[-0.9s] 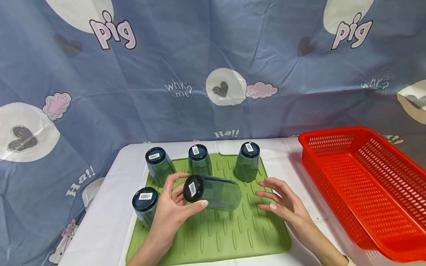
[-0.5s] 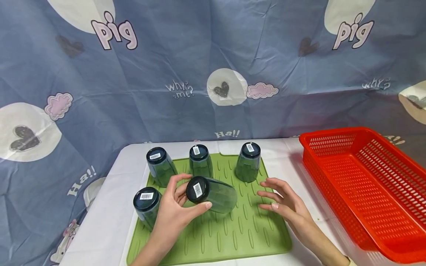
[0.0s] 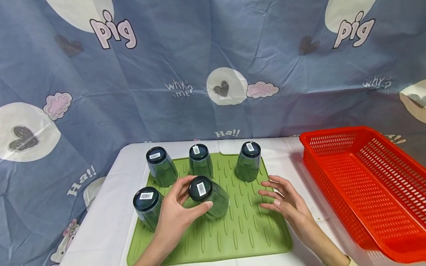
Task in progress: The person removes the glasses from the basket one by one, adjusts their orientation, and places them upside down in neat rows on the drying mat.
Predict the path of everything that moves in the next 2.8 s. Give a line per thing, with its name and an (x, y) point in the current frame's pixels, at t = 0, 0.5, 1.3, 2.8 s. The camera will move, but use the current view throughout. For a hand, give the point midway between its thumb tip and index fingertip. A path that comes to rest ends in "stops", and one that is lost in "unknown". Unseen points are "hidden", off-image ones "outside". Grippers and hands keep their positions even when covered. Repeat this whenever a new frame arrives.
dark green translucent glass: (209, 196) (206, 197) (203, 198) (202, 202)
right hand: (267, 189) (268, 188) (269, 187) (277, 182)

